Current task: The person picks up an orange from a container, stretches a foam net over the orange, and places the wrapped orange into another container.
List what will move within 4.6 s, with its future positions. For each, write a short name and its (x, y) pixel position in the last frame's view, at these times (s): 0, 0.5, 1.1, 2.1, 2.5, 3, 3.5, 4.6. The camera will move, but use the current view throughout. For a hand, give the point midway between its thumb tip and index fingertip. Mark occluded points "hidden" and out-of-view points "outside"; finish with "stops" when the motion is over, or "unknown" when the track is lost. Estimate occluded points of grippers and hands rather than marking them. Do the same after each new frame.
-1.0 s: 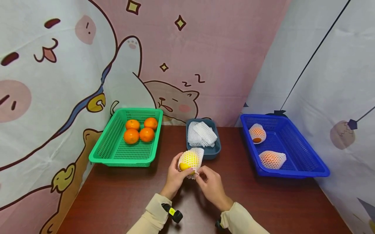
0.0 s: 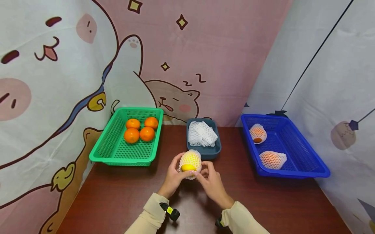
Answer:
yellow fruit: (190, 164) (190, 165) (190, 163) (201, 169) (198, 169) (199, 174) (207, 166) (291, 142)
white foam net: (191, 161) (191, 161) (191, 161) (201, 169) (199, 169) (199, 174) (205, 166) (289, 141)
left hand: (193, 162) (194, 163) (192, 163) (195, 166) (195, 166) (198, 171) (190, 163) (134, 145)
right hand: (201, 169) (202, 168) (197, 173) (209, 165) (206, 165) (204, 171) (211, 164) (298, 141)

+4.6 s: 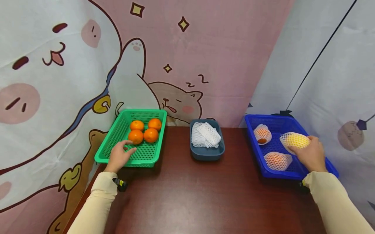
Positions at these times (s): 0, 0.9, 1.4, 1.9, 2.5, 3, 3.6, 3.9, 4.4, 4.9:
yellow fruit: (296, 142) (298, 162) (298, 162) (297, 162) (297, 164) (300, 165) (303, 166) stops
white foam net: (294, 142) (297, 162) (297, 162) (297, 162) (297, 164) (299, 164) (302, 165) stops
orange: (151, 135) (151, 135) (154, 135) (154, 134) (155, 134) (150, 125) (180, 142) (191, 165) (193, 180) (193, 182)
left hand: (138, 146) (146, 135) (156, 132) (156, 132) (158, 133) (155, 124) (185, 142) (197, 166) (199, 181) (199, 184)
right hand: (304, 142) (306, 161) (305, 161) (305, 163) (305, 157) (280, 135) (259, 138) (247, 139) (226, 139) (219, 143)

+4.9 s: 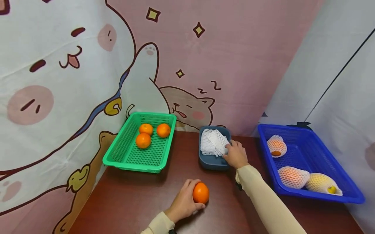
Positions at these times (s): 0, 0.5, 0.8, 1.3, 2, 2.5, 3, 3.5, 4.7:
white foam net: (219, 142) (219, 142) (219, 142) (219, 141) (221, 138) (222, 137) (214, 149) (204, 161) (209, 171)
left hand: (207, 194) (207, 193) (208, 193) (207, 194) (207, 193) (203, 182) (208, 172) (212, 172) (208, 171)
right hand: (229, 152) (228, 153) (228, 153) (231, 151) (234, 147) (235, 145) (227, 157) (214, 170) (219, 171)

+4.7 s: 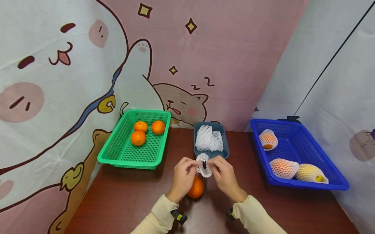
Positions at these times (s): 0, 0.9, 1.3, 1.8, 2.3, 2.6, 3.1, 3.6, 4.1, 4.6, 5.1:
orange: (196, 188) (196, 188) (196, 188) (196, 188) (196, 188) (194, 187) (194, 183) (206, 170) (200, 168) stops
white foam net: (203, 165) (204, 168) (205, 169) (205, 168) (211, 166) (210, 167) (210, 168) (209, 158) (208, 164) (208, 163) (205, 161)
left hand: (203, 165) (207, 166) (205, 165) (203, 169) (199, 174) (200, 182) (201, 181) (209, 168) (205, 168) (202, 168) (200, 164)

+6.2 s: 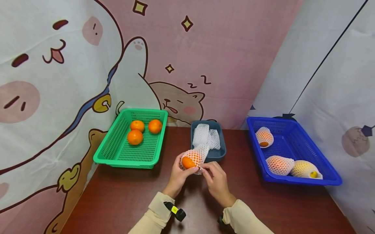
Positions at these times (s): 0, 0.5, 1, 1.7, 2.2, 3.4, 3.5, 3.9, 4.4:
orange: (190, 161) (192, 162) (192, 162) (191, 162) (189, 162) (201, 170) (202, 170) (207, 165) (246, 143)
white foam net: (195, 157) (196, 156) (192, 156) (194, 159) (192, 161) (200, 170) (200, 170) (206, 165) (244, 143)
left hand: (196, 160) (195, 160) (196, 160) (194, 158) (193, 161) (200, 167) (201, 167) (195, 161) (159, 140)
right hand: (205, 168) (205, 169) (205, 165) (203, 171) (208, 168) (206, 168) (206, 168) (212, 162) (250, 141)

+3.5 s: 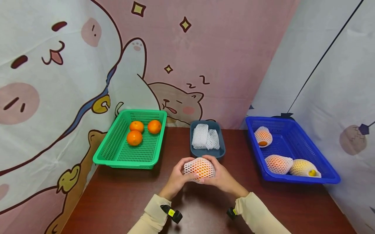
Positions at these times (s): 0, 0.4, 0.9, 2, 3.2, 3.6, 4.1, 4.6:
orange: (202, 170) (207, 164) (245, 142) (280, 145) (273, 147) (275, 148) (281, 151) (281, 151)
white foam net: (200, 170) (205, 165) (242, 142) (277, 143) (271, 145) (274, 147) (283, 150) (283, 150)
orange: (134, 138) (134, 138) (134, 138) (136, 138) (141, 137) (150, 129) (167, 133) (184, 155)
left hand: (200, 167) (195, 161) (159, 140) (138, 134) (146, 133) (156, 126) (172, 130) (191, 153)
right hand: (206, 168) (211, 162) (249, 141) (286, 144) (278, 145) (282, 145) (279, 139) (253, 125)

